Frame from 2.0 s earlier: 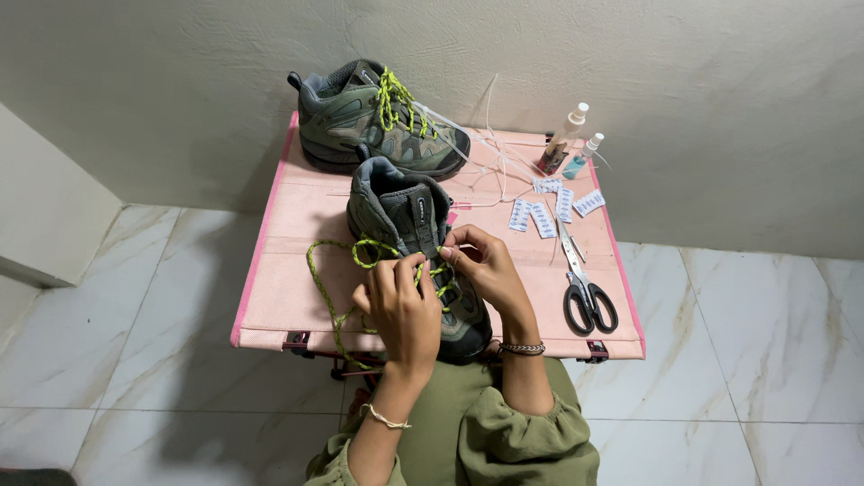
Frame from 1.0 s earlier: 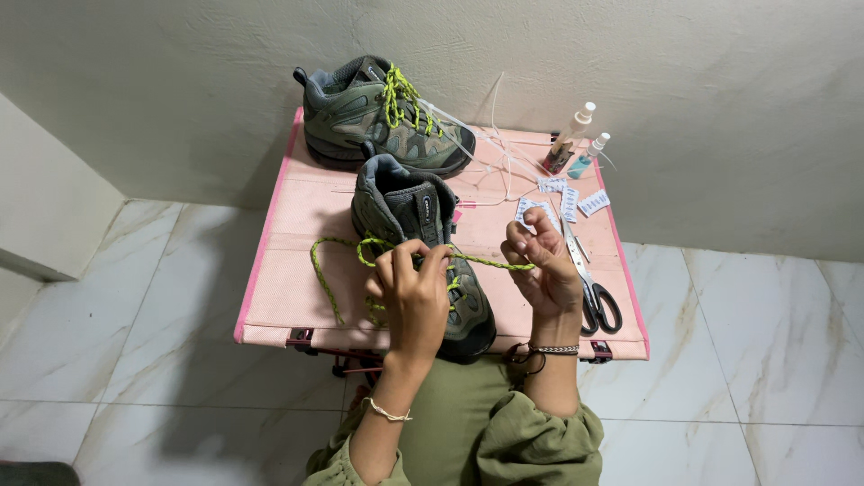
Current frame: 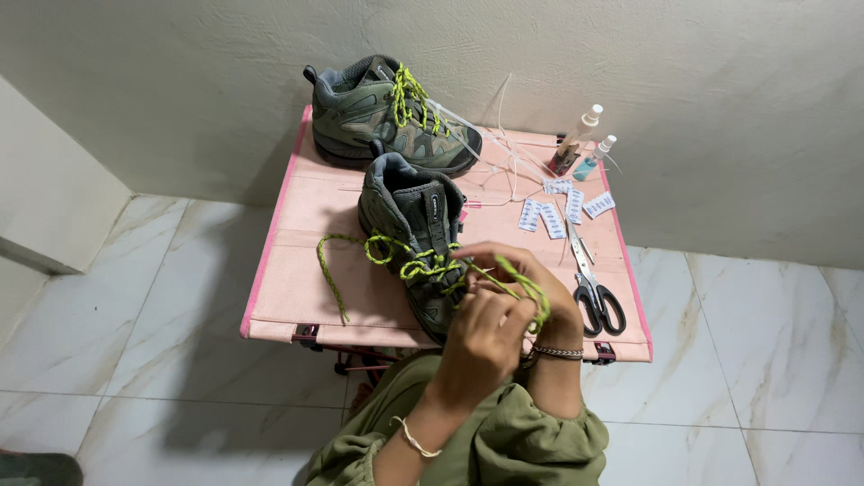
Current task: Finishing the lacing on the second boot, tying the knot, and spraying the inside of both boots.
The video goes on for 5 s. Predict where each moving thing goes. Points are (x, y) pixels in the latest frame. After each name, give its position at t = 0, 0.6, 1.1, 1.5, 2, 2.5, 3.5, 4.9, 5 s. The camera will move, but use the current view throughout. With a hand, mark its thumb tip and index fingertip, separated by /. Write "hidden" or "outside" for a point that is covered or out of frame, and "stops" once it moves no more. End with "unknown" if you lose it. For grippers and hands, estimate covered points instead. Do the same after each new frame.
neon green bootlace: (448, 267) (449, 264) (442, 267) (441, 266) (443, 265) (444, 266) (445, 265) (424, 265) (424, 266)
left hand: (522, 309)/(529, 307) (435, 273)/(432, 262) (431, 264)/(425, 275) (447, 271)/(433, 264) (430, 262)/(431, 260) (428, 259)/(424, 259) (435, 267)/(400, 253) (379, 239)/(380, 258) (378, 237)/(378, 258)
right hand: (477, 286)/(453, 258) (510, 261)/(509, 263) (458, 258)/(461, 242) (484, 230)/(478, 245) (459, 248)/(463, 252) (478, 243)/(484, 234) (499, 221)/(497, 226) (490, 226)/(485, 231) (489, 226)/(483, 229)

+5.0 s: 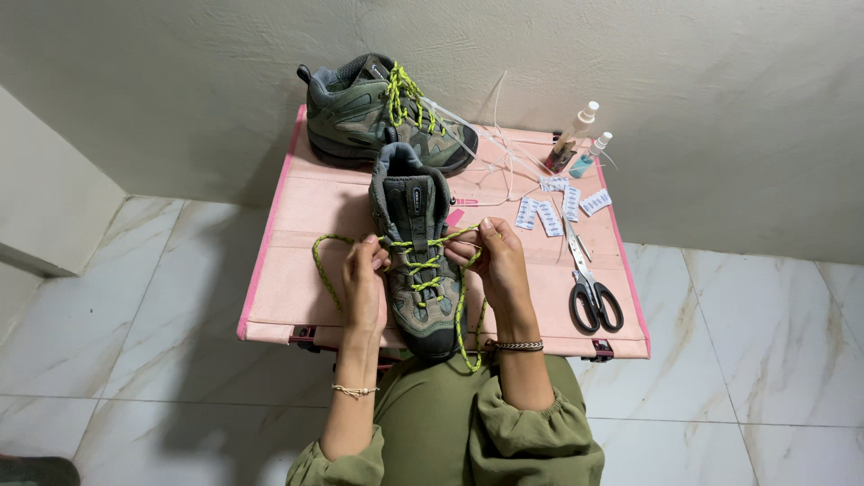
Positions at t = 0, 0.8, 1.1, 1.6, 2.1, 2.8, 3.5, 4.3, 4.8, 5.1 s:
neon green bootlace: (421, 263) (419, 265) (420, 263) (426, 262) (422, 262) (437, 258) (440, 262) (436, 280) (433, 273) (430, 268)
left hand: (374, 235)/(375, 256) (386, 233)/(385, 246) (377, 229)/(378, 236) (385, 231)/(385, 227) (357, 234)/(367, 237) (480, 258)/(477, 235) (450, 269)/(461, 273) (477, 345)/(480, 334) (415, 253)/(445, 262) (469, 279)/(473, 269)
right hand: (486, 222)/(480, 226) (444, 242)/(454, 231) (438, 253)/(449, 240) (464, 225)/(462, 230) (459, 226)/(456, 231) (493, 250)/(492, 234) (479, 247)/(478, 233) (524, 220)/(512, 226) (453, 322)/(428, 316) (491, 239)/(465, 226)

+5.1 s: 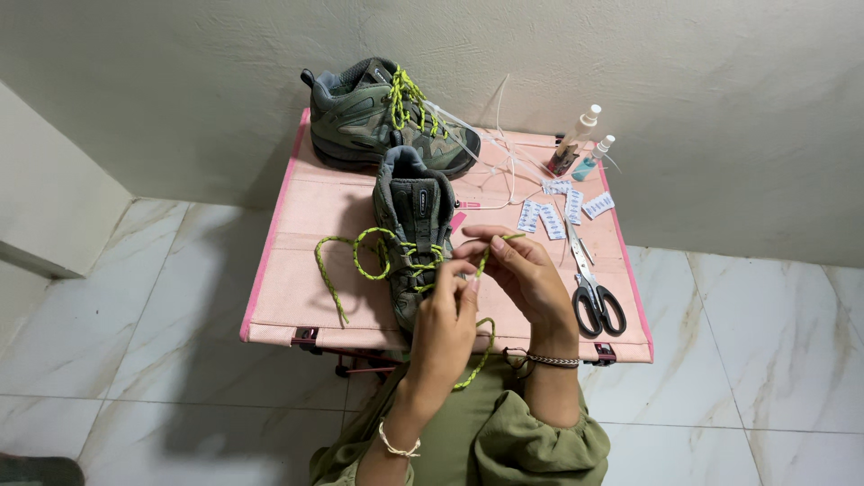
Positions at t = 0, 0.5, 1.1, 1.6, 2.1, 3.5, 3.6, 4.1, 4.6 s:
green-gray hiking boot: (419, 252) (421, 250) (417, 250) (401, 251) (398, 250) (417, 251) stops
neon green bootlace: (432, 270) (444, 280) (432, 281) (409, 279) (409, 279) (428, 274) stops
left hand: (471, 281)/(475, 271) (442, 234)/(439, 217) (441, 208)/(372, 182) (413, 204)/(346, 192) (410, 208)/(343, 196) (437, 209)/(380, 188) (442, 208)/(389, 189) stops
right hand: (493, 241)/(467, 229) (452, 253)/(452, 257) (436, 245)/(440, 250) (420, 243)/(424, 245) (416, 237)/(420, 242) (444, 210)/(442, 209) (461, 203)/(455, 204) (560, 211)/(554, 207) (440, 231)/(445, 226)

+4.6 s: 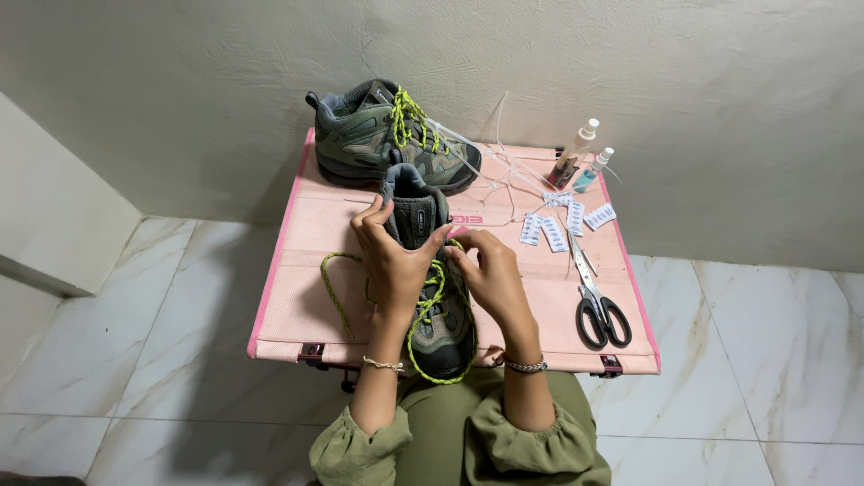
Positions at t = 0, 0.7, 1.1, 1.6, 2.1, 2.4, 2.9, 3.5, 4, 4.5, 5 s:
neon green bootlace: (437, 286) (441, 283) (442, 275) (438, 277) (442, 269) (437, 271) (434, 274) (428, 280) (427, 279) (429, 275) (436, 277)
left hand: (448, 227)/(392, 208) (448, 228)/(389, 208) (448, 229)/(390, 208) (448, 229)/(391, 208) (448, 231)/(389, 207) (440, 250)/(365, 223) (452, 297)/(383, 255) (389, 252)/(393, 266) (372, 257)/(384, 270) (417, 256)/(392, 267) (427, 255)/(407, 268)
right hand: (444, 247)/(449, 242) (452, 253)/(457, 246) (551, 220)/(533, 233) (454, 252)/(454, 253) (516, 235)/(508, 231) (443, 249)/(450, 224) (507, 222)/(498, 227) (450, 236)/(453, 244) (458, 230)/(460, 242) (445, 232)/(449, 245) (457, 237)/(465, 240)

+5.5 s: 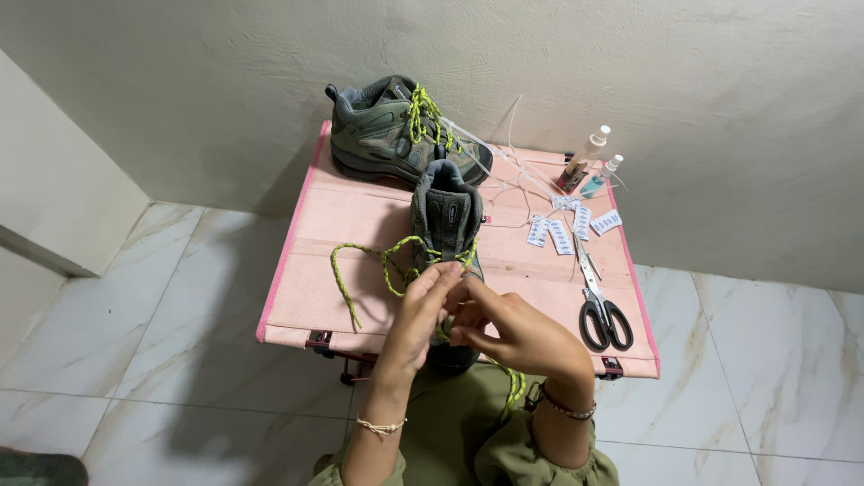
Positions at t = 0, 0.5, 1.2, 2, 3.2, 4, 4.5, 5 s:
neon green bootlace: (439, 266) (441, 277) (439, 276) (443, 273) (450, 274) (458, 273) (468, 258) (460, 254)
left hand: (460, 266)/(471, 266) (431, 243)/(432, 258) (412, 241)/(412, 256) (431, 244)/(448, 246) (488, 285)/(494, 299) (443, 244)/(412, 216) (478, 250)/(413, 207) (476, 247)/(414, 208)
right hand: (457, 333)/(448, 311) (492, 261)/(485, 256) (463, 260)/(482, 219) (469, 238)/(457, 225) (501, 252)/(501, 245) (483, 226)/(486, 226) (490, 203)/(485, 213) (479, 226)/(477, 228)

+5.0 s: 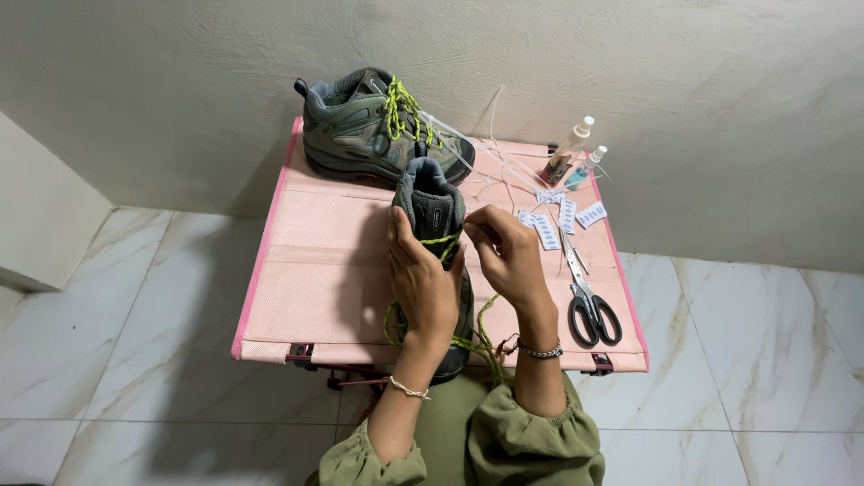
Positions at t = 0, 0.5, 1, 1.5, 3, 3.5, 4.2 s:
neon green bootlace: (447, 257) (440, 278) (433, 280) (437, 280) (431, 282) (446, 268) (429, 280)
left hand: (463, 248)/(396, 210) (409, 265)/(408, 269) (382, 217)/(390, 230) (416, 207)/(420, 220) (403, 254)/(406, 262) (448, 275)/(460, 285) (399, 210)/(396, 239)
right hand: (466, 226)/(463, 229) (501, 277)/(488, 285) (479, 245)/(478, 223) (453, 248)/(459, 217) (498, 245)/(500, 259) (457, 294)/(458, 298) (467, 215)/(467, 228)

